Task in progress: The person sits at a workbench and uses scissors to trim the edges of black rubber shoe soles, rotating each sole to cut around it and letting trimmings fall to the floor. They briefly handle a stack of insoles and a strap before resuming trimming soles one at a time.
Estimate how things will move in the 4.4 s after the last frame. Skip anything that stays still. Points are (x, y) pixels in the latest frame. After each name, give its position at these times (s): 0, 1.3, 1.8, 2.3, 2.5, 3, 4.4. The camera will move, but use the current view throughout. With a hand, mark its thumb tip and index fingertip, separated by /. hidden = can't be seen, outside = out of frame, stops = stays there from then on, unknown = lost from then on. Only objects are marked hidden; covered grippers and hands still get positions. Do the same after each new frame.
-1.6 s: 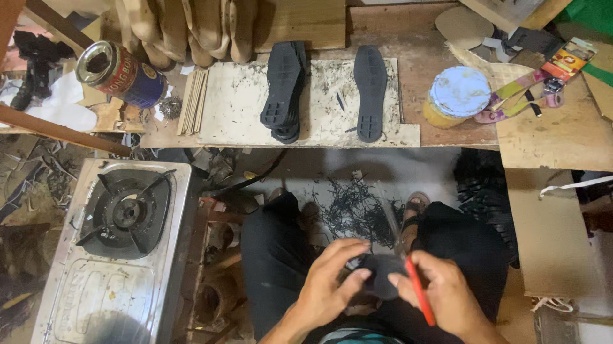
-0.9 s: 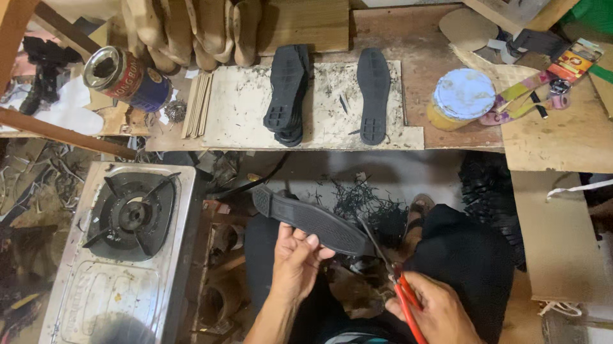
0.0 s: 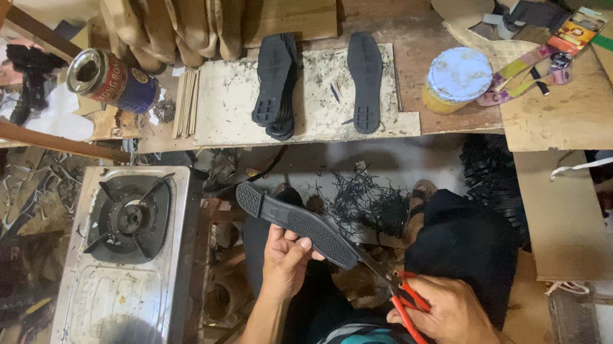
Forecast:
red-handled scissors: (395, 285) (392, 289) (376, 265) (385, 277) (396, 287) (417, 296) (409, 264)
black rubber shoe sole: (299, 225) (338, 245) (345, 252) (341, 261) (337, 265) (337, 271) (364, 77)
left hand: (306, 239)/(296, 212) (335, 265)/(333, 241) (328, 249)/(334, 234) (332, 262)/(339, 248) (330, 266)/(339, 251) (334, 275)/(346, 250) (379, 120)/(377, 107)
right hand: (386, 315)/(390, 277) (384, 306)/(393, 294) (372, 299)/(384, 257) (385, 317)/(388, 272) (397, 327)/(400, 283) (428, 334)/(430, 298) (398, 264)/(405, 247)

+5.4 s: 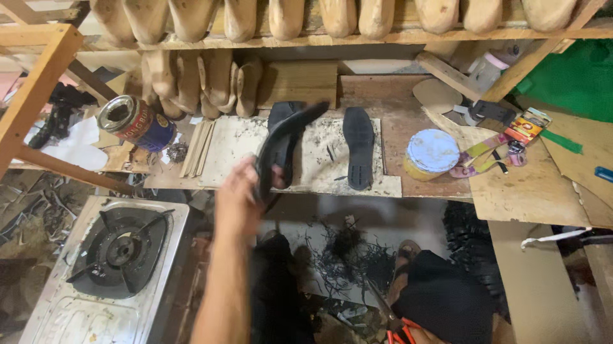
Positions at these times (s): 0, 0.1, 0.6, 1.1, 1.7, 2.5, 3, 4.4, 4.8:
red-handled scissors: (394, 321) (394, 320) (394, 326) (363, 318) outside outside outside outside (381, 341)
black rubber shoe sole: (277, 140) (313, 179) (308, 250) (298, 266) (283, 263) (299, 268) (306, 279) (334, 304) (333, 299)
left hand: (263, 177)/(262, 161) (302, 231)/(303, 211) (322, 276)/(320, 254) (311, 283)/(311, 262) (304, 301)/(304, 279) (299, 296)/(303, 273) (315, 296)/(314, 282) (340, 318)/(342, 296) (337, 311)/(339, 290)
right hand: (382, 323)/(386, 308) (382, 325)/(387, 310) outside/(384, 325) outside/(368, 301) outside outside outside outside outside

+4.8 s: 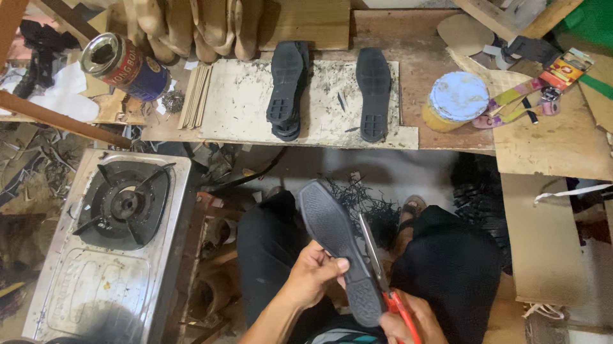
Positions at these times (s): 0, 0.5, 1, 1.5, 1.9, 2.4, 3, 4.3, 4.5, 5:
red-handled scissors: (386, 289) (374, 270) (365, 273) (365, 275) (376, 277) (367, 267) (370, 273) (384, 285) (387, 291) (391, 298)
black rubber shoe sole: (342, 250) (332, 253) (336, 257) (338, 272) (328, 256) (334, 267) (338, 270) (328, 267) (324, 268) (324, 272)
left hand: (345, 262)/(347, 242) (324, 244)/(321, 222) (329, 254)/(327, 229) (327, 264)/(329, 238) (314, 249)/(319, 237) (322, 258)/(328, 247) (326, 262)/(333, 252) (321, 265)/(329, 257) (316, 266)/(325, 258) (317, 271)/(326, 263)
right hand: (377, 312)/(372, 303) (362, 300)/(381, 269) (355, 304)/(371, 267) (355, 309)/(369, 272) (365, 304)/(375, 282) (355, 300)/(373, 257) (359, 308)/(373, 269) (377, 320)/(388, 278) (382, 328)/(390, 286) (389, 336)/(397, 295)

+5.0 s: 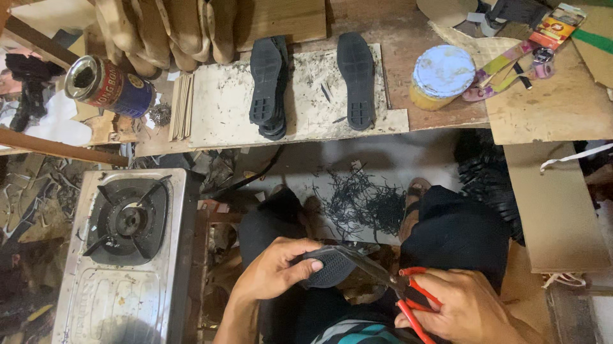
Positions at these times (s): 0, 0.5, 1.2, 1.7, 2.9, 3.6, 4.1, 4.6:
red-handled scissors: (398, 285) (401, 285) (397, 232) (384, 255) (377, 274) (378, 279) stops
black rubber shoe sole: (328, 267) (331, 268) (373, 254) (313, 227) (296, 231) (302, 237) (311, 239) (315, 246)
left hand: (320, 266)/(328, 257) (323, 269)/(332, 257) (351, 272)/(356, 258) (321, 237)/(317, 219) (306, 241)/(300, 222) (315, 252)/(311, 229) (314, 247)/(313, 227) (321, 254)/(318, 231)
right hand: (400, 323)/(404, 281) (406, 324)/(408, 281) (381, 260)/(386, 251) (374, 282)/(379, 264) (373, 304)/(378, 267) (372, 307)/(379, 275) (371, 308)/(376, 271) (371, 314)/(375, 277)

